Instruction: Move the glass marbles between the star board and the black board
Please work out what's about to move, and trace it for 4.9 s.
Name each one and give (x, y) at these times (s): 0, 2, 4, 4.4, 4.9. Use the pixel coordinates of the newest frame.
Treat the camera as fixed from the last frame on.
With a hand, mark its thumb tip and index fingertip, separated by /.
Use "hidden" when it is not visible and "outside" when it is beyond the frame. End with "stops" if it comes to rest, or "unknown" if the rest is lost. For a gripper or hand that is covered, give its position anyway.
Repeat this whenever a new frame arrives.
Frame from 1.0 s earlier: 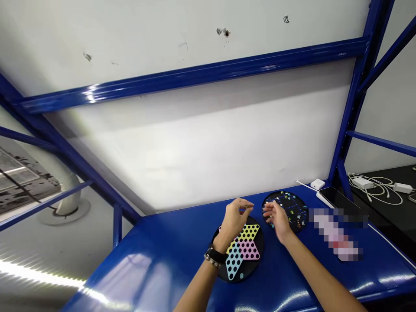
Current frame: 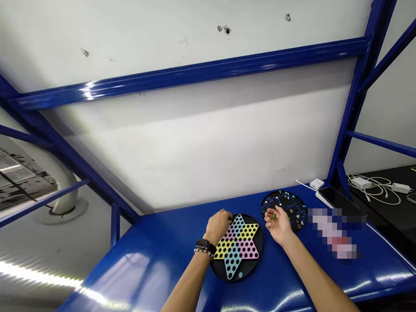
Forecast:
handful of green glass marbles: (274, 217) (268, 225) hidden hidden hidden
left hand: (229, 220)/(232, 219) (228, 221)/(232, 219) (254, 218)/(261, 218) (216, 223)/(219, 223) (214, 226)/(217, 227)
right hand: (273, 205)/(271, 209) (262, 210)/(263, 218) unknown

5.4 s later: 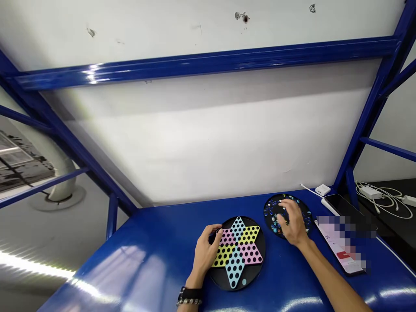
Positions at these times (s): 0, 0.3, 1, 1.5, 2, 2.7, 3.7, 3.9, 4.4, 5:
left hand: (221, 229)/(222, 227) (227, 234)/(228, 231) (236, 243)/(232, 232) (234, 239)/(230, 230) stops
right hand: (281, 214)/(279, 207) (250, 258)/(249, 252) (270, 223)/(267, 224) (286, 223)/(283, 223) (283, 219)/(281, 218) (283, 218)/(278, 215) (291, 214)/(288, 208) (291, 213)/(290, 209) (306, 209)/(302, 208) (295, 223)/(299, 228)

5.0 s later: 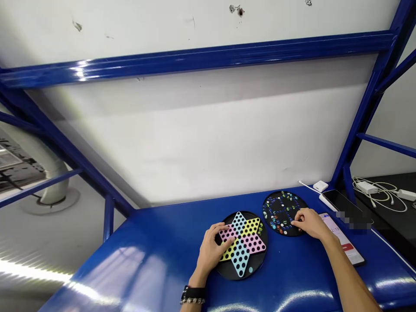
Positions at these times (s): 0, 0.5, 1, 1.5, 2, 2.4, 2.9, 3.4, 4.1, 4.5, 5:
green glass marble: hidden hidden hidden (260, 227) (284, 255) (284, 255) hidden hidden (257, 229) hidden hidden
left hand: (232, 236)/(229, 229) (232, 236)/(228, 229) (237, 231)/(239, 220) (261, 230)/(264, 227) (249, 220)/(251, 223) (283, 285)/(287, 264) (179, 263)/(177, 249) (164, 274)/(173, 260) (256, 230)/(260, 229) (243, 225)/(246, 225) (243, 226)/(246, 227)
right hand: (293, 219)/(297, 224) (266, 228)/(262, 231) (282, 212)/(280, 211) (287, 206)/(284, 207) (277, 213)/(275, 217) (277, 214)/(275, 219) (279, 217)/(278, 221) (281, 212)/(279, 217) (301, 201)/(293, 202) (286, 197)/(283, 197) (283, 193)/(280, 193)

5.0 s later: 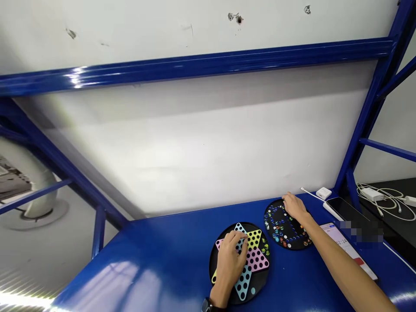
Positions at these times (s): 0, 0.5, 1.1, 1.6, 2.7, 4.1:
right hand: (285, 200)/(283, 200) (263, 234)/(263, 237) (263, 238)/(262, 243) (291, 218)/(288, 218) (281, 223)/(279, 224) (273, 232)/(273, 236)

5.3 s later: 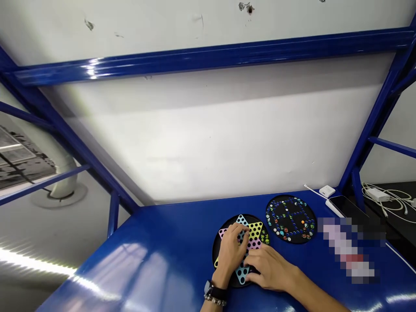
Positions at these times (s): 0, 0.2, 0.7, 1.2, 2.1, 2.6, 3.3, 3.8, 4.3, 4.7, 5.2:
right hand: (245, 278)/(246, 271) (247, 276)/(247, 267) (249, 273)/(247, 264) (304, 210)/(302, 207) (270, 210)/(265, 209) (271, 213)/(268, 214) (254, 277)/(250, 266) (286, 220)/(285, 218) (277, 226)/(275, 226) (256, 268)/(255, 266) (288, 211)/(287, 208)

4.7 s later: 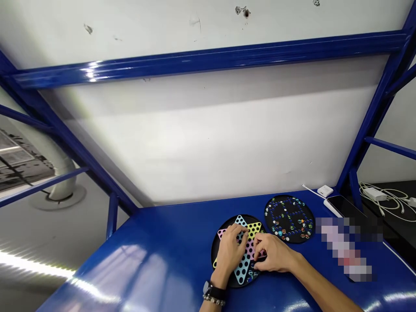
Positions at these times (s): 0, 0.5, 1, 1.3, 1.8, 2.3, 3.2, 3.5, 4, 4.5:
right hand: (256, 268)/(255, 266) (287, 211)/(286, 208) (279, 224)/(276, 223) (283, 212)/(282, 215) (287, 233)/(287, 235) (287, 226)/(286, 229) (281, 238)/(288, 236) (287, 208)/(291, 216) (297, 211)/(306, 220) (299, 228)/(304, 227)

